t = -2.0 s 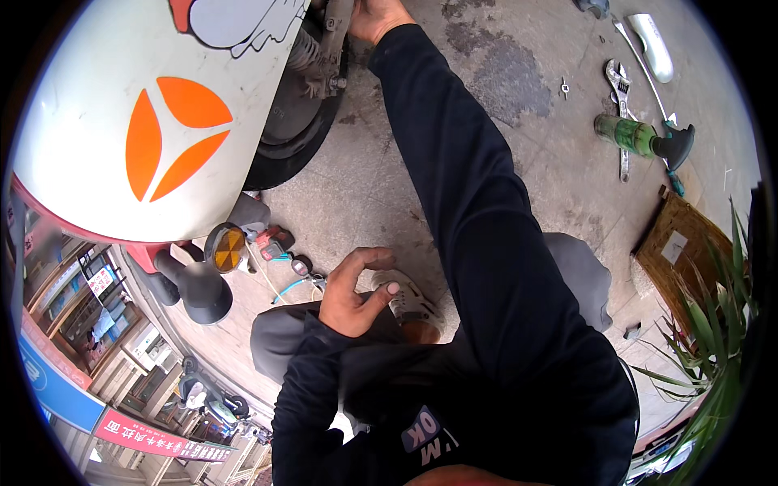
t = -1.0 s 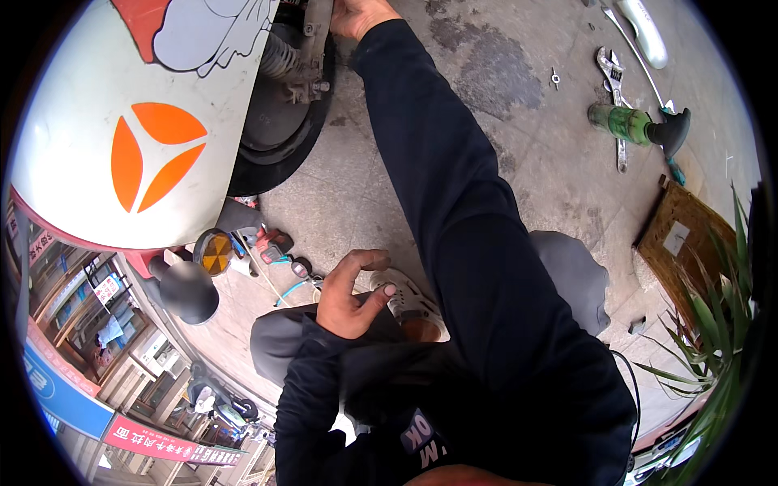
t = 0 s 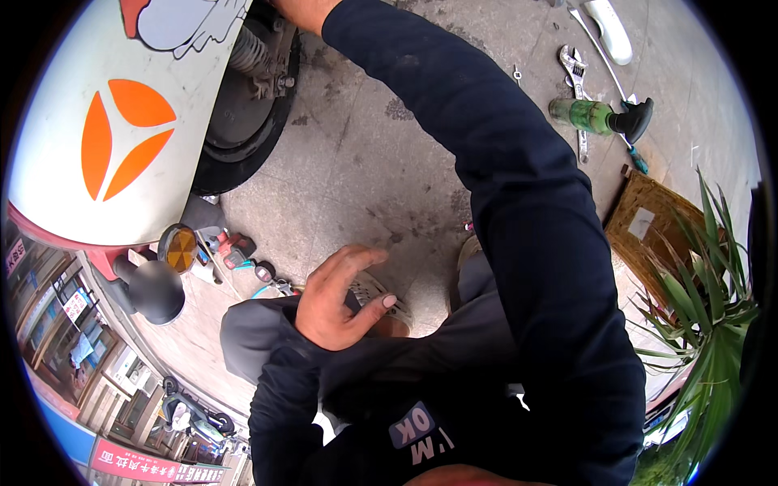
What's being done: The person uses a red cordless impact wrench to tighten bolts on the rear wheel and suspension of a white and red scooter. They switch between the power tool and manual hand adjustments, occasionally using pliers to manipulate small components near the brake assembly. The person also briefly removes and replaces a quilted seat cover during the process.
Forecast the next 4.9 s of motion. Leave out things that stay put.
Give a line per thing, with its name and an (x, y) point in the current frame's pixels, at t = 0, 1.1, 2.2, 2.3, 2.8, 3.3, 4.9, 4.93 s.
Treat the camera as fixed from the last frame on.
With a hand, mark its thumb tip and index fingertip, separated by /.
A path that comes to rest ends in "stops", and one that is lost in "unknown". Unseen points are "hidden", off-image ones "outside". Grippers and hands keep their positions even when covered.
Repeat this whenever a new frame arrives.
left hand: (386, 298)/(382, 256) (396, 327)/(384, 285) (259, 467)/(244, 458) (247, 473)/(231, 464) (193, 357)/(203, 332) unknown
right hand: outside outside (280, 159)/(278, 172) (274, 207)/(284, 211) (120, 452)/(121, 418) (33, 321)/(55, 312) (215, 96)/(230, 101) (226, 91)/(240, 95)

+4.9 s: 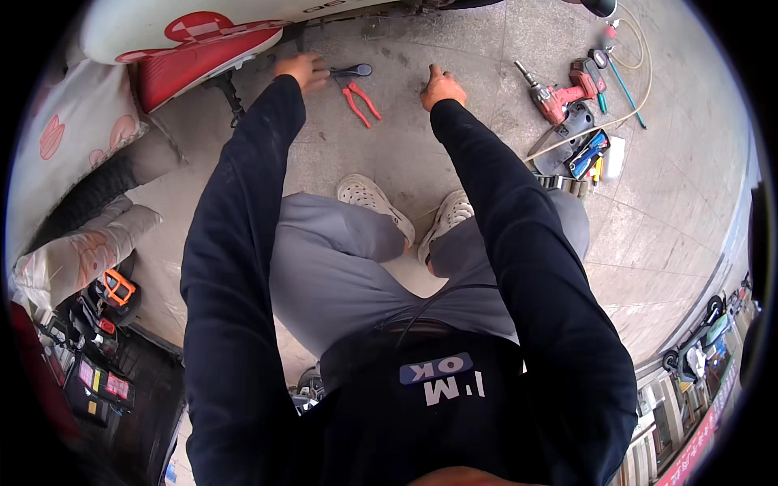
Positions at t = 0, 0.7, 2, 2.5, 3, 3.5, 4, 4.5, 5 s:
brake cable with threaded rod and spring: hidden hidden (341, 52) (305, 43) (306, 35) (308, 41) (312, 27) (322, 19) (330, 19)
left hand: (315, 53)/(319, 55) (312, 27)/(318, 23) (328, 58)/(306, 51) (296, 60)/(285, 54) (299, 51)/(279, 55) (301, 56)/(280, 62) (303, 38)/(284, 47) (315, 32)/(295, 43) (320, 35)/(298, 40)
right hand: (431, 88)/(434, 73) (378, 23)/(369, 18) (357, 36)/(343, 40) (326, 22)/(310, 32) (323, 20)/(309, 24) (338, 14)/(326, 22) (337, 13)/(329, 9) (368, 3)/(369, 7) (394, 14)/(379, 9)

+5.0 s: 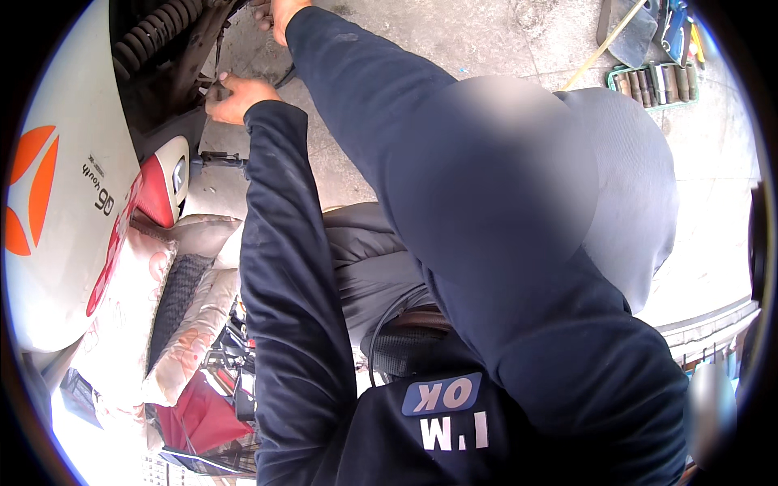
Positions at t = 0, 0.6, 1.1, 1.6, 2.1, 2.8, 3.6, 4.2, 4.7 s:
brake cable with threaded rod and spring: (219, 51) (236, 38) (237, 29) (232, 37) (232, 25) (242, 11) stops
left hand: (222, 75)/(215, 92) (212, 54)/(224, 35) (217, 43)/(222, 38) (217, 38)/(222, 24) (203, 56)/(209, 46) (194, 85)/(193, 72) (201, 81)/(208, 72) (219, 77)/(207, 78) (197, 78)/(195, 60)
right hand: outside (250, 2)/(240, 2) outside outside outside outside/(255, 1) outside/(255, 1) stops

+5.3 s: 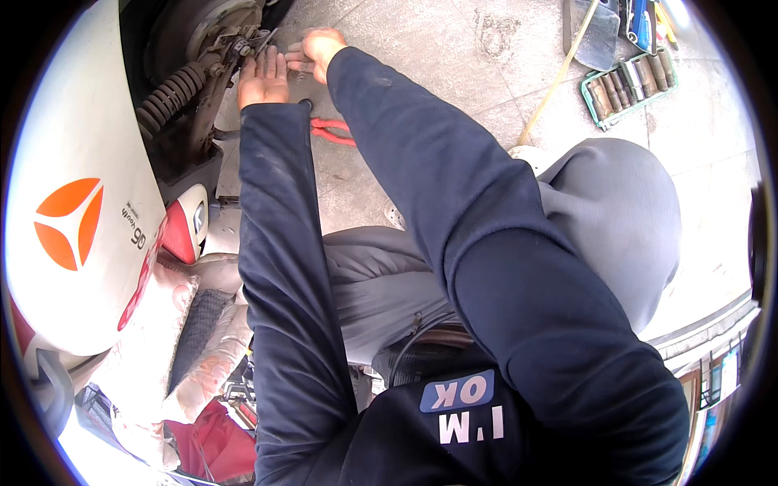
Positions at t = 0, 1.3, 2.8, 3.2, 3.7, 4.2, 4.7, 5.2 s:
brake cable with threaded rod and spring: (264, 44) (266, 58) (255, 66) (262, 51) (274, 56) (269, 45) stops
left hand: (249, 62)/(253, 55) (257, 63)/(263, 59) (241, 70)/(252, 64) (243, 63)/(256, 59) (259, 56)/(274, 52) (257, 55)/(263, 47) stops
right hand: (307, 36)/(301, 34) (323, 6)/(307, 15) (264, 47)/(267, 53) (281, 29)/(279, 35) (286, 45)/(287, 47) (278, 42)/(271, 16) (276, 29)/(266, 18) (271, 24)/(262, 27)

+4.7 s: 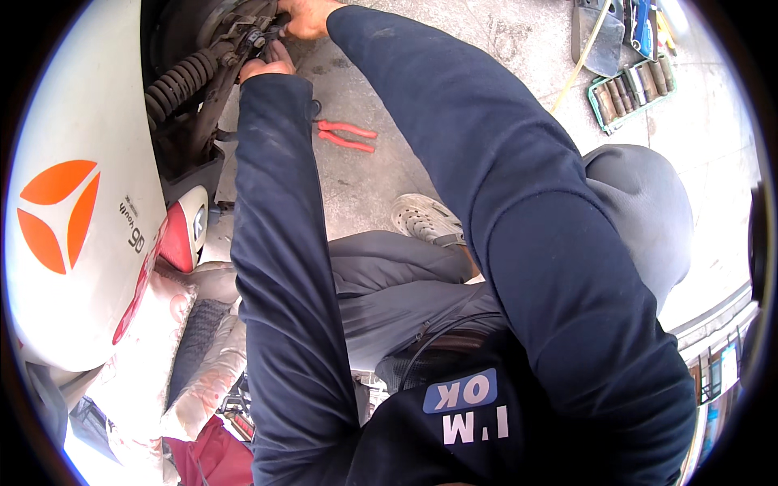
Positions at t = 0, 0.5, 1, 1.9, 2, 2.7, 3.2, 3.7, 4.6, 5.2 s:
red-handled pliers: (337, 132) (337, 132) (337, 132) (337, 132) (337, 132) (362, 30) outside outside outside outside
right hand: (282, 26)/(272, 15) (277, 21)/(267, 25) (277, 24)/(270, 16) (326, 101)/(325, 81) (333, 129)/(322, 105) (393, 37)/(384, 38) outside/(307, 1) (293, 1)/outside outside outside

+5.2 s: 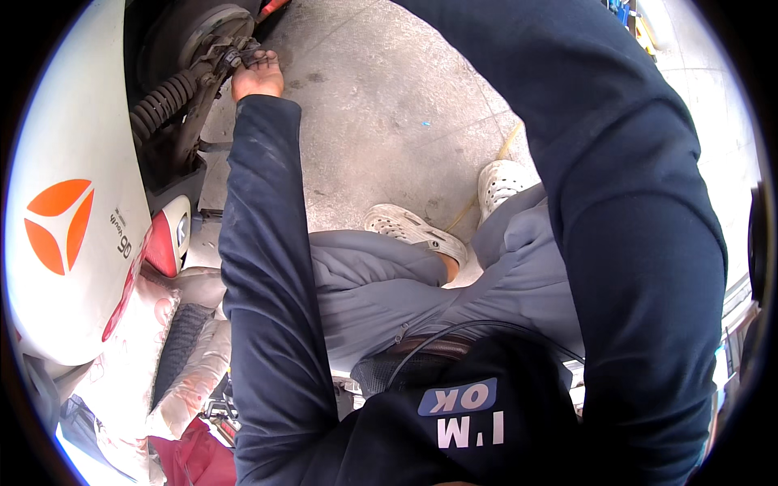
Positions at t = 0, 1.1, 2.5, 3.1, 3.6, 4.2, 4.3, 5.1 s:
red-handled pliers: (274, 6) (270, 30) hidden hidden hidden hidden hidden hidden
right hand: outside (279, 20)/outside (296, 20)/outside outside outside (306, 7)/outside (301, 9)/outside (300, 9)/outside

